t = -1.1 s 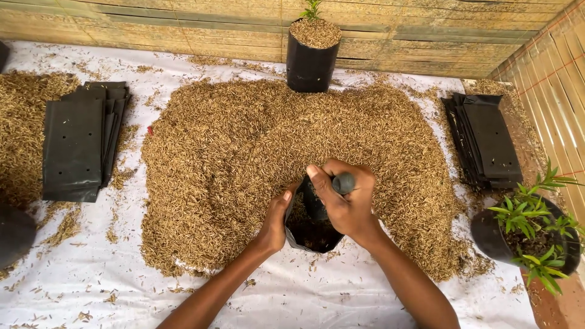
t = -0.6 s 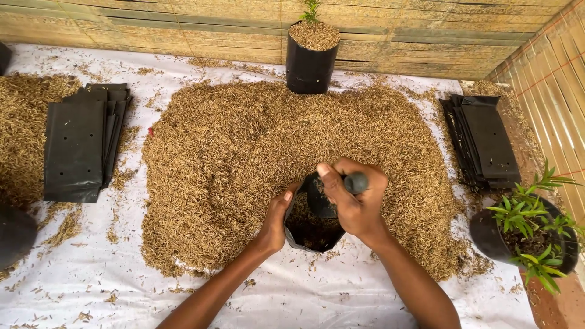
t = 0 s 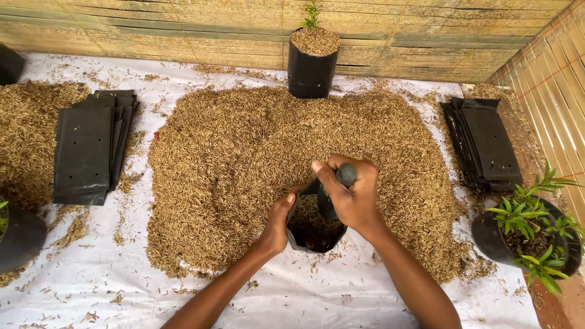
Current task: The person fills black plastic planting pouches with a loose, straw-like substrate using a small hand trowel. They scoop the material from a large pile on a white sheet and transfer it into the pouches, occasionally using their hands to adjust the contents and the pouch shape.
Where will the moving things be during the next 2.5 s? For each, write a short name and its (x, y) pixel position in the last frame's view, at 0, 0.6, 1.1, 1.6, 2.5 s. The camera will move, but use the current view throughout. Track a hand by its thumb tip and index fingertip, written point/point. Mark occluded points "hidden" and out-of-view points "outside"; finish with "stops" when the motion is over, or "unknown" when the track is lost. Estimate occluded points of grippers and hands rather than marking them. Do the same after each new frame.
dark hand trowel: (333, 192) (345, 193) (344, 204) (328, 200) (398, 163)
right hand: (322, 163)/(329, 190) (334, 165)/(344, 196) (327, 177)/(340, 210) (310, 175)/(321, 203) (437, 119)/(415, 142)

